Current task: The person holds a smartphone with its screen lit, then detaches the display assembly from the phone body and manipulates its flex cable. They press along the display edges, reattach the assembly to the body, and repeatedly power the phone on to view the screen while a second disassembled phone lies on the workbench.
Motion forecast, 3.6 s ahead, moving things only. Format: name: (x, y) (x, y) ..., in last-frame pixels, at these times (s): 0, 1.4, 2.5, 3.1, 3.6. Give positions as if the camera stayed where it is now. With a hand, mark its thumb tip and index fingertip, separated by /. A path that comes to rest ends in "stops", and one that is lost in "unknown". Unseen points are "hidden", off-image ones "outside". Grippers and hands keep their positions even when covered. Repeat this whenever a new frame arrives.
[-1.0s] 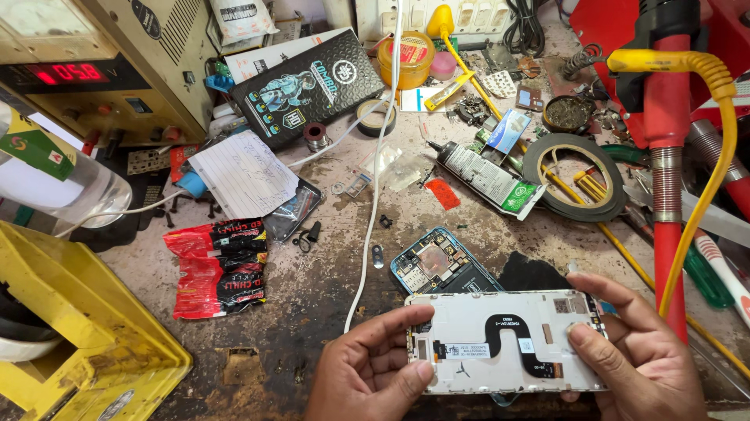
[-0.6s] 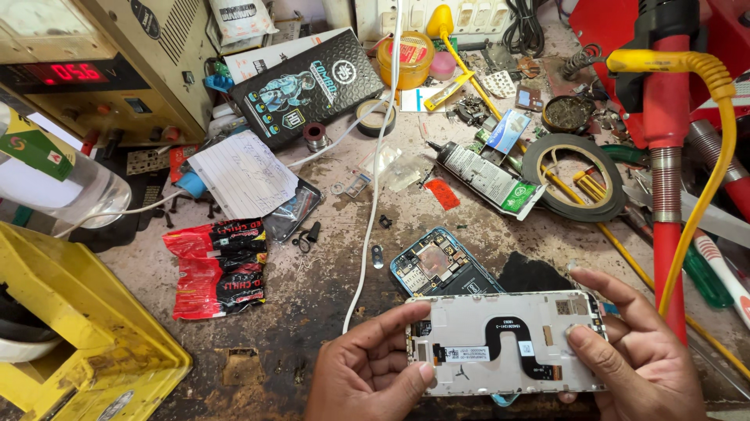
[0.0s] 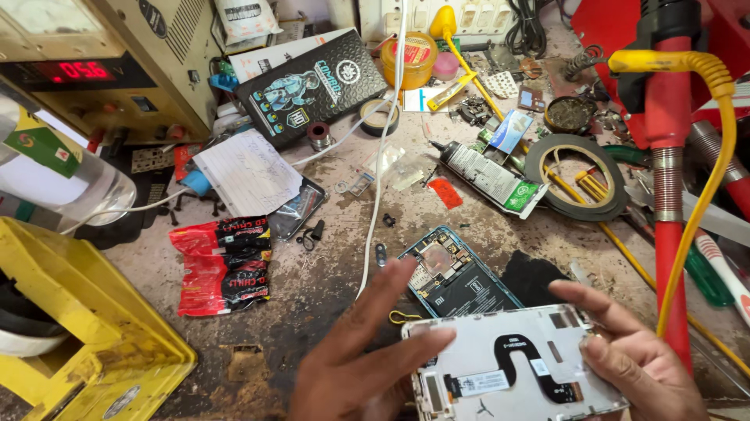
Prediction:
white phone display assembly: (513, 368) (540, 314) (544, 284) stops
left hand: (406, 361)/(430, 328) (467, 317)/(456, 290) (483, 286)/(474, 251) (488, 291)/(480, 256) (488, 292)/(483, 248)
right hand: (611, 328)/(562, 302) (590, 340)/(586, 321) (589, 333)/(583, 302) (588, 332)/(583, 298) (591, 334)/(605, 290)

